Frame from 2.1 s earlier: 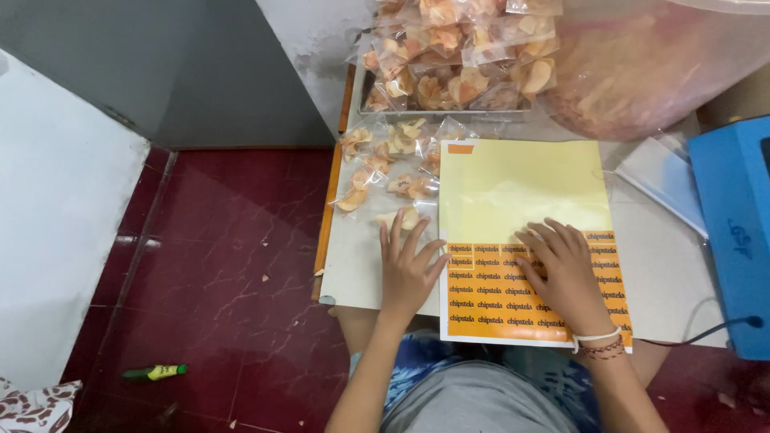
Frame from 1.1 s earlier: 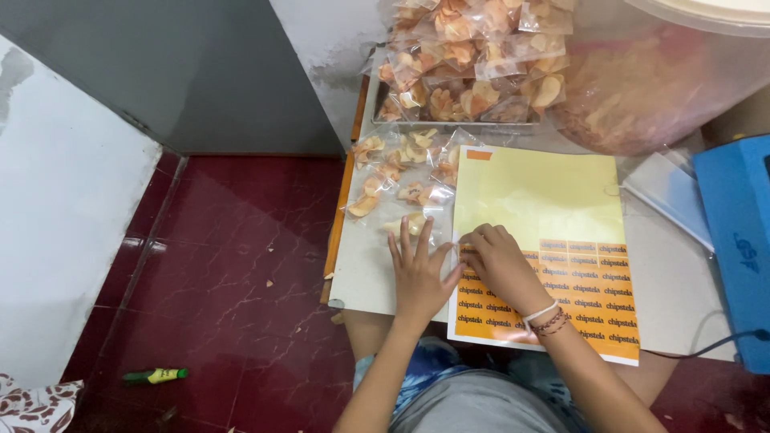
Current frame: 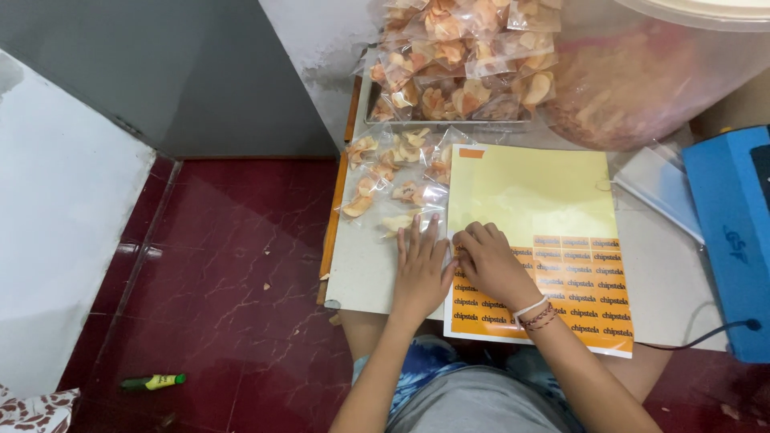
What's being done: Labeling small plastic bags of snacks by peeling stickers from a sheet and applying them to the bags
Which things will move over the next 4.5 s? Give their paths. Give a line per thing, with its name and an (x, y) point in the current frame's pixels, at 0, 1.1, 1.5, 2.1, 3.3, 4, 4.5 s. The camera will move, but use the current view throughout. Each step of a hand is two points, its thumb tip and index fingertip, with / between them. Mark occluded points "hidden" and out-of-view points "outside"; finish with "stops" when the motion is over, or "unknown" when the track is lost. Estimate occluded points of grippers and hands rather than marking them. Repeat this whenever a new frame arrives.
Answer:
orange chipstela sticker: hidden hidden (459, 241) (462, 246) (499, 206) (506, 156) (518, 151)
small clear bag of chips: (401, 224) (401, 224) (401, 224) (401, 224) (435, 185) (437, 156) (464, 166)
left hand: (457, 261)/(448, 244) (458, 259)/(448, 243) (458, 259)/(448, 242) (461, 256)/(448, 219) (445, 196)/(453, 182) (423, 130)/(417, 108) (473, 155)/(454, 133)
right hand: (463, 256)/(457, 249) (462, 255)/(454, 247) (463, 254)/(458, 247) (462, 256)/(460, 250) (519, 216)/(514, 204) (513, 159)/(517, 149) (524, 153)/(526, 144)

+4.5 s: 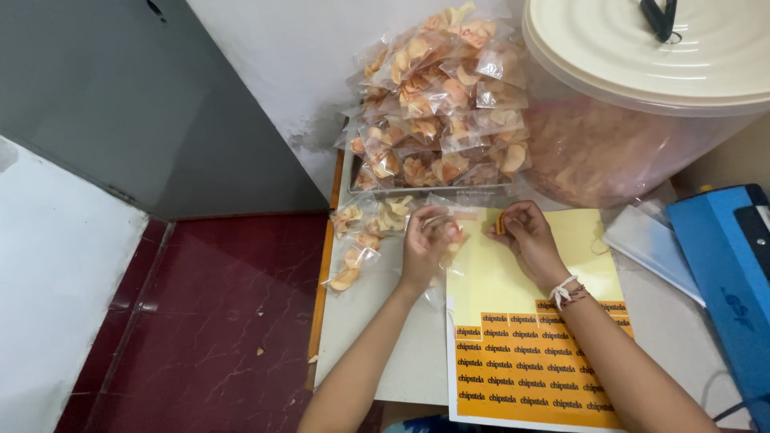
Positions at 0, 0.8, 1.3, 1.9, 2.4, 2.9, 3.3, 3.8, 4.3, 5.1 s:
orange chipstela sticker: (499, 224) (494, 221) (490, 218) (492, 216) (506, 206) (507, 203) (507, 208) (501, 207) (507, 208) (500, 216)
small clear bag of chips: (448, 236) (451, 236) (456, 238) (457, 236) (477, 218) (483, 232) (490, 239) (484, 245) (478, 244) (474, 245)
left hand: (455, 230)/(434, 207) (455, 229)/(437, 210) (457, 229)/(445, 211) (459, 228)/(448, 208) (472, 215)/(459, 199) (490, 231)/(476, 205) (488, 229)/(475, 205) (485, 227)/(487, 215) (477, 221)/(481, 214) (469, 217)/(472, 212)
right hand: (507, 219)/(508, 210) (496, 225)/(503, 199) (495, 226)/(507, 201) (498, 222)/(504, 211) (513, 218)/(515, 212) (506, 217)/(504, 207) (502, 222)/(503, 222) (495, 225)/(496, 213) (500, 221)/(503, 217) (490, 236)/(495, 229)

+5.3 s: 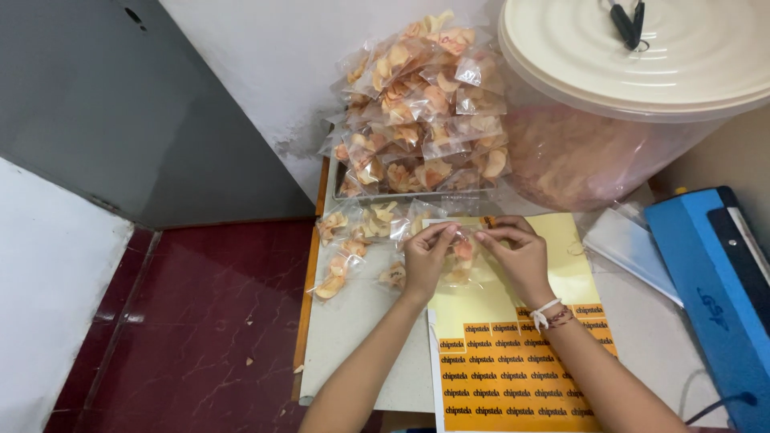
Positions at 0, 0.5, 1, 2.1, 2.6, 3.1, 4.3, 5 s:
orange chipstela sticker: (490, 221) (488, 226) hidden (498, 213) (500, 223) (473, 244) stops
left hand: (453, 226)/(458, 221) (477, 245)/(466, 223) (447, 238)/(454, 230) (451, 235)/(457, 227) (454, 235)/(457, 223) stops
right hand: (475, 238)/(483, 232) (477, 241)/(481, 229) (507, 232)/(498, 221) (489, 231)/(492, 225) (501, 228)/(513, 213) (470, 248)/(476, 234) stops

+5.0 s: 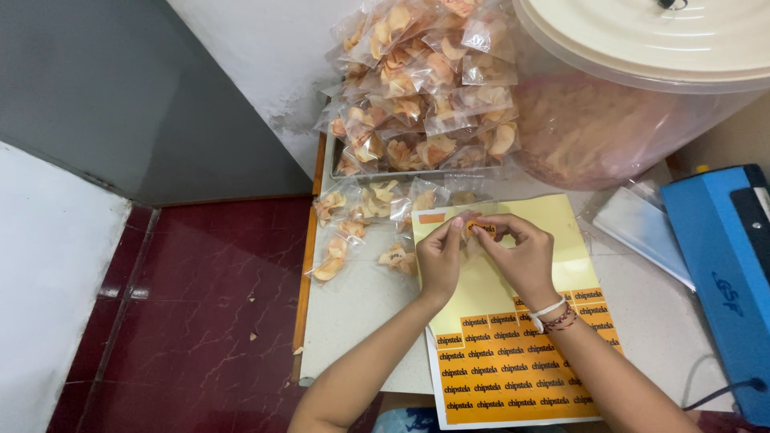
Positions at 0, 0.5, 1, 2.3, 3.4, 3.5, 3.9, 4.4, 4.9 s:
right hand: (472, 228)/(475, 218) (474, 229)/(476, 219) (474, 230)/(478, 217) (479, 226)/(503, 205) (475, 231)/(502, 200) (475, 235)/(501, 201) (474, 238)/(496, 202) (476, 235)/(502, 200) (477, 229)/(507, 200)

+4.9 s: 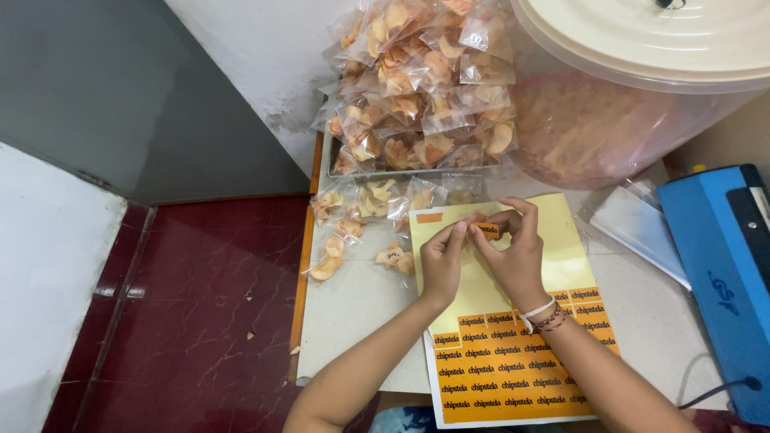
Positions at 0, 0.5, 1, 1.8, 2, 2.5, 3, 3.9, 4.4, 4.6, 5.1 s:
right hand: (474, 229)/(504, 200) (473, 228)/(501, 200) (471, 233)/(495, 201) (475, 233)/(499, 198) (474, 231)/(498, 198) (475, 229)/(500, 199) (478, 226)/(502, 199) (475, 235)/(489, 204) (471, 230)/(481, 210) stops

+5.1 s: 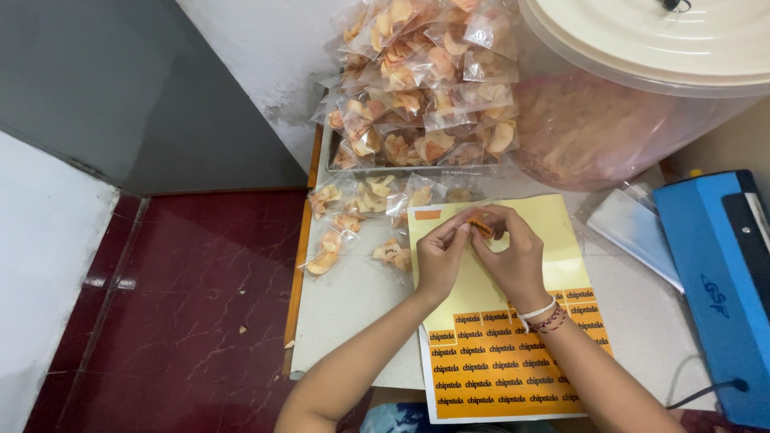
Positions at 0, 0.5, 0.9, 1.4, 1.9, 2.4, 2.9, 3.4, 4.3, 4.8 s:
right hand: (474, 227)/(482, 208) (473, 227)/(478, 217) (472, 227)/(479, 216) (475, 227)/(483, 216) (475, 227)/(483, 218) (475, 225)/(485, 218) (479, 222)/(491, 218) (478, 220)/(493, 218) (476, 222)/(497, 217) (481, 219)/(498, 214)

